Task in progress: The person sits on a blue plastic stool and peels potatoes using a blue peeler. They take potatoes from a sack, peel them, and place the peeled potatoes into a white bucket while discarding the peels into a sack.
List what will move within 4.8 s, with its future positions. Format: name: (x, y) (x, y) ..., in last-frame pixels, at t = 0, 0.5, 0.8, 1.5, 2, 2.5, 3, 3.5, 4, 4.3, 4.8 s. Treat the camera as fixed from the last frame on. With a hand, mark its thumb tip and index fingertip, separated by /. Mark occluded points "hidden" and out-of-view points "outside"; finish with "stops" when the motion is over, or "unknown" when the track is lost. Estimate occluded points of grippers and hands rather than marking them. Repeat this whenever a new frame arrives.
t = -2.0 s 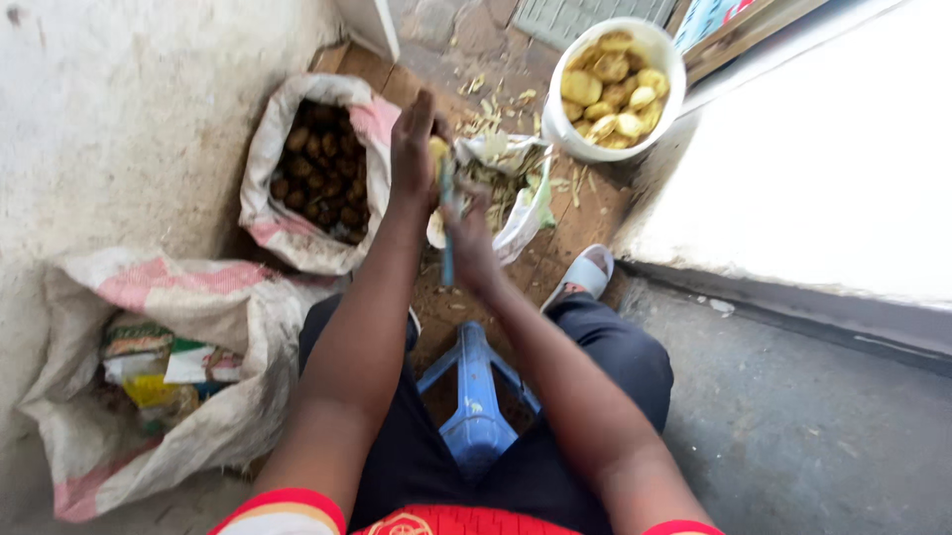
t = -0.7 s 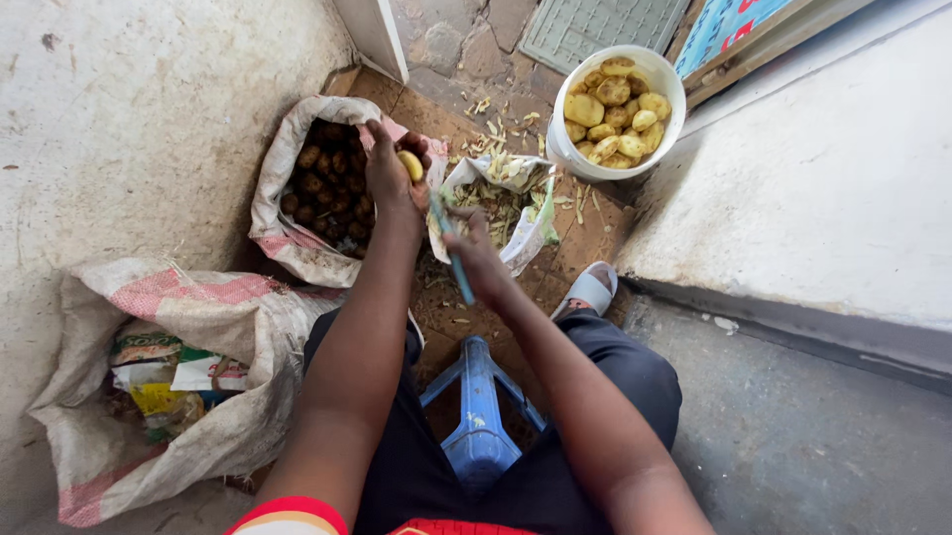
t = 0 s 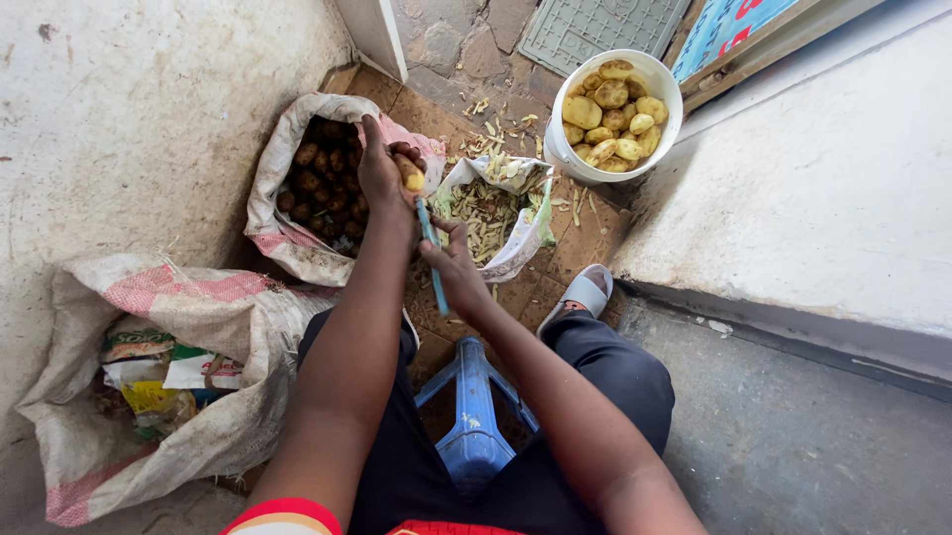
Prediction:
blue peeler: (431, 253) (450, 224) (451, 223) (438, 241) (430, 245) (423, 251) (439, 242) (447, 230) (439, 224) (424, 235) (435, 225)
small potato: (411, 175) (429, 162) (430, 168) (430, 172) (422, 165) (416, 167) (405, 163) (409, 157) (421, 167) stops
left hand: (370, 117)/(397, 159) (424, 144)/(402, 138) (424, 141)/(424, 140) (401, 117)/(430, 154) (380, 111)/(421, 149) (354, 118)/(407, 148) (357, 123)/(396, 153) (382, 115)/(412, 131) (411, 115)/(422, 148) (421, 122)/(423, 147) (393, 117)/(418, 151)
right hand: (427, 243)/(436, 228) (446, 212)/(454, 200) (457, 212)/(464, 195) (436, 227)/(442, 219) (431, 231)/(433, 224) (430, 238)/(439, 228) (439, 235)/(444, 225) (450, 228)/(459, 208) (441, 224)/(461, 200) (428, 233)/(441, 218) (433, 231)/(447, 215)

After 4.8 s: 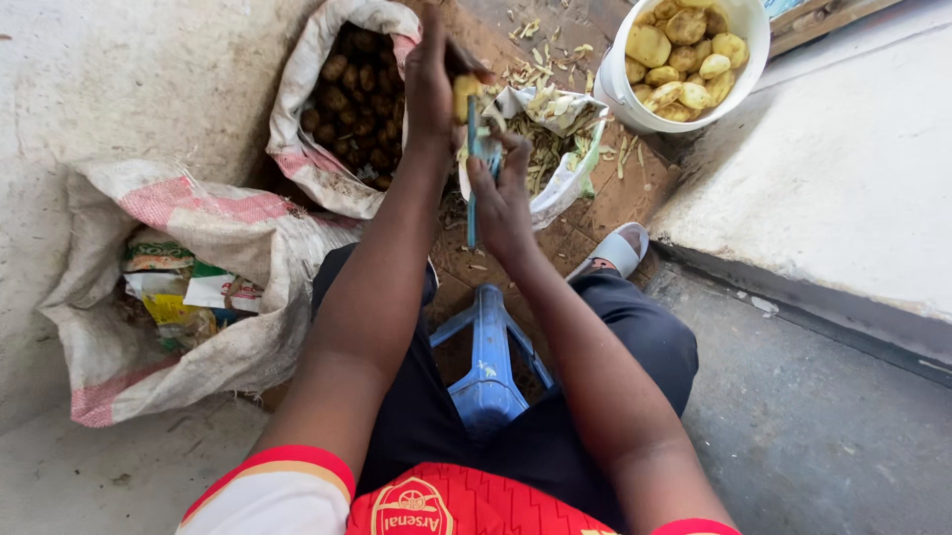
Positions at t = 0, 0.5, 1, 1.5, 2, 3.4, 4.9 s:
blue peeler: (474, 163) (480, 166) (449, 197) (554, 148) (576, 156) (554, 139) (502, 188)
small potato: (466, 97) (470, 108) (438, 99) hidden hidden (738, 77) (738, 77)
small oval potato: hidden hidden hidden hidden hidden (478, 100) (498, 115)
left hand: (439, 27)/(463, 74) (438, 27)/(459, 77) (408, 33)/(418, 62) (535, 44)/(569, 52) (354, 45)/(366, 71) (495, 108)/(496, 115) (479, 73)/(506, 108)
right hand: (472, 170)/(489, 154) (476, 169)/(490, 152) (448, 194)/(463, 177) (554, 156)/(574, 124) (571, 156)/(596, 131) (542, 174)/(554, 151) (507, 172)/(511, 165)

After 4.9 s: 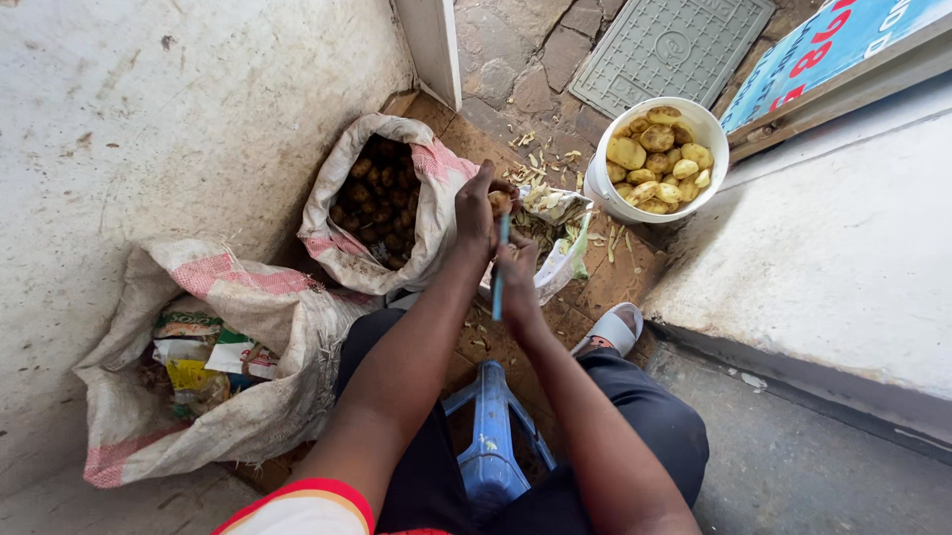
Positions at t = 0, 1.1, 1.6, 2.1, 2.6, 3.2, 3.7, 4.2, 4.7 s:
blue peeler: (501, 262) (504, 250) (497, 268) (501, 257) (495, 257) (502, 244) (493, 244) (473, 264) (482, 255)
left hand: (484, 169)/(506, 197) (486, 188)/(481, 187) (493, 169)/(489, 183) (498, 157)/(504, 185) (484, 153)/(497, 191) (493, 152)/(503, 184) (481, 150)/(496, 186) (454, 148)/(476, 177) (433, 148)/(474, 191)
right hand: (506, 248)/(510, 243) (508, 243)/(512, 236) (519, 241)/(525, 230) (509, 248)/(519, 241) (498, 250)/(509, 239) (503, 250)/(515, 235) (489, 251)/(500, 242) (472, 272)/(484, 261) (475, 265)/(491, 250)

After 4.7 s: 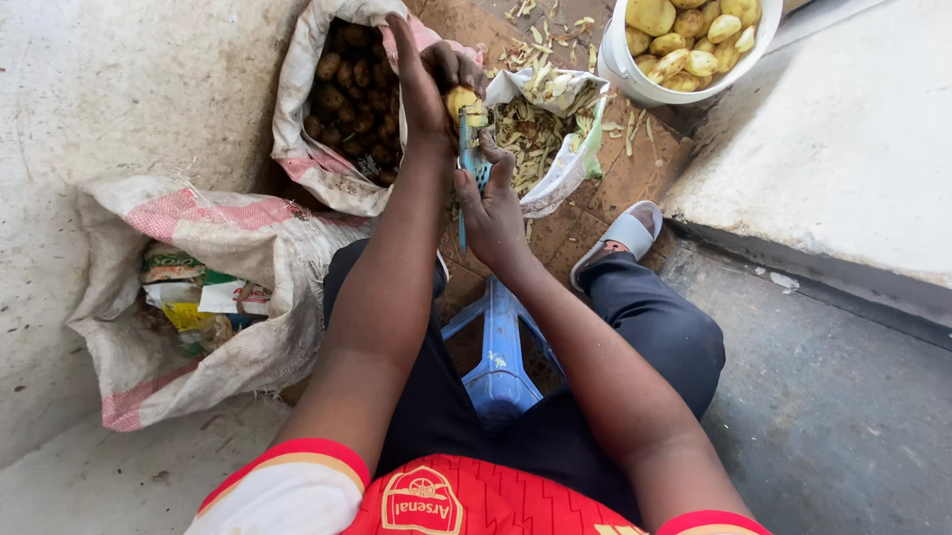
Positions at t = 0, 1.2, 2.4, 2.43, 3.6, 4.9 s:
blue peeler: (467, 166) (479, 163) (461, 186) (468, 185) (498, 154) (466, 171)
small oval potato: (464, 107) (479, 89) (453, 92) (451, 94) (481, 99) (465, 92)
left hand: (386, 29)/(448, 84) (452, 23)/(479, 72) (420, 29)/(450, 69) (416, 32)/(446, 69) (453, 37)/(484, 76) (423, 33)/(458, 88)
right hand: (459, 181)/(478, 159) (472, 172)/(482, 157) (462, 184)/(469, 167) (464, 180)/(469, 167) (497, 153)/(505, 129) (464, 176)/(479, 153)

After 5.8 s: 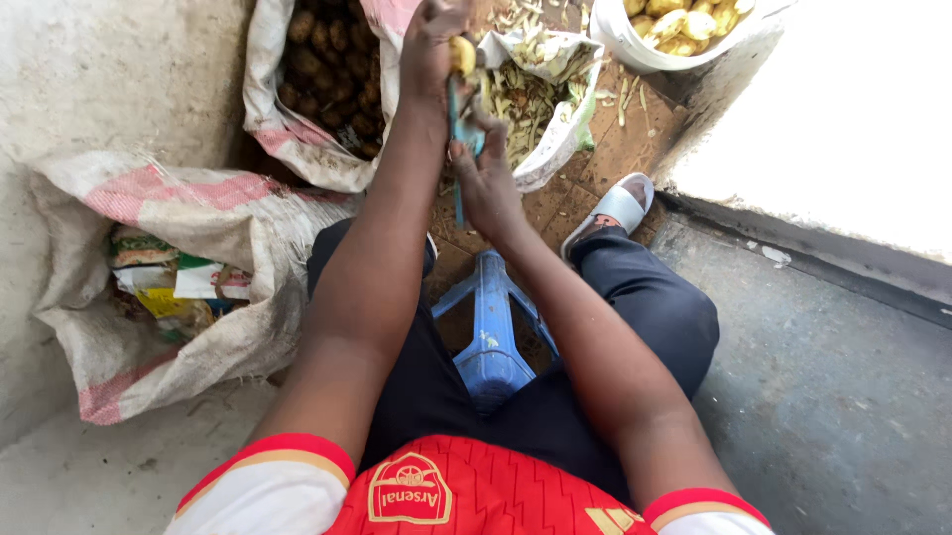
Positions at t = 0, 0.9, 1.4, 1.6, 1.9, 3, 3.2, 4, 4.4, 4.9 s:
blue peeler: (460, 143) (478, 142) (467, 143) (456, 155) (475, 138) (448, 157) (446, 149) (441, 158) (433, 168) (527, 117)
small oval potato: (463, 55) (457, 62) (463, 75) (456, 61) (460, 75) (430, 56) (448, 56) (438, 69) (421, 71) hidden
left hand: (473, 3)/(448, 23) outside/(462, 32) outside/(470, 53) outside/(444, 32) outside/(454, 40) outside/(417, 40) outside/(429, 38) outside/(420, 50) outside/(388, 29) (522, 8)/(543, 20)
right hand: (457, 153)/(468, 129) (484, 133)/(492, 108) (465, 141)/(478, 118) (458, 151)/(468, 130) (475, 141)/(487, 116) (445, 161)/(459, 138) (443, 158)/(458, 147) (439, 160)/(454, 138) (435, 170)/(451, 145) (524, 122)/(535, 97)

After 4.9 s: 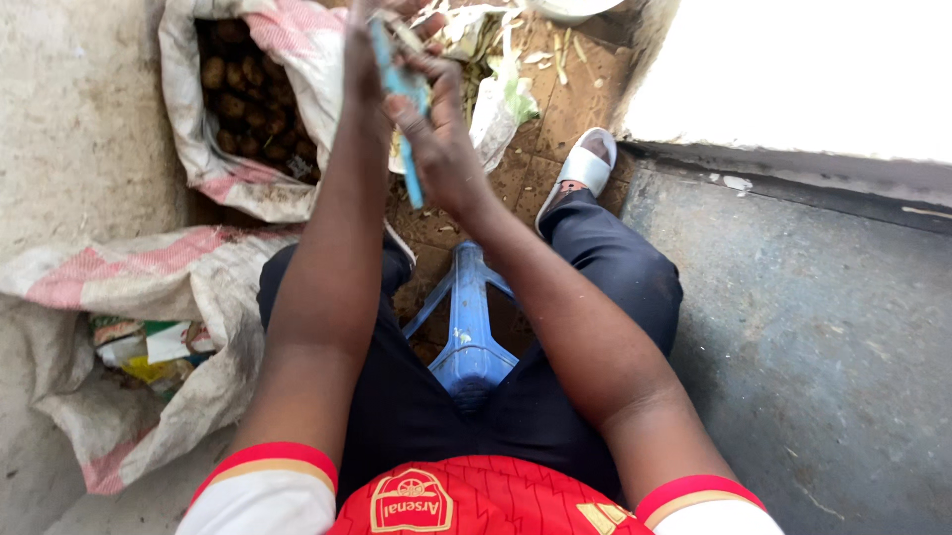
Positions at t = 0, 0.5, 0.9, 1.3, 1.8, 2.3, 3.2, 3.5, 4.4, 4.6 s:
blue peeler: (399, 101) (422, 81) (423, 97) (397, 108) (425, 107) (397, 103) (375, 134) (377, 141) (355, 162) (388, 108)
large brown potato: hidden hidden hidden hidden (225, 57) (345, 76) (340, 66) (324, 55) (302, 39) (350, 71)
left hand: outside (220, 51)/(236, 72) (286, 146)/(271, 142) unknown
right hand: (395, 107)/(402, 78) (419, 75)/(435, 37) (410, 96)/(439, 64) (388, 107)/(408, 85) (406, 121)/(441, 74) (394, 119)/(399, 86) (371, 142)/(385, 114) (368, 141)/(379, 119) (355, 158)/(364, 127) (387, 109)/(398, 77)

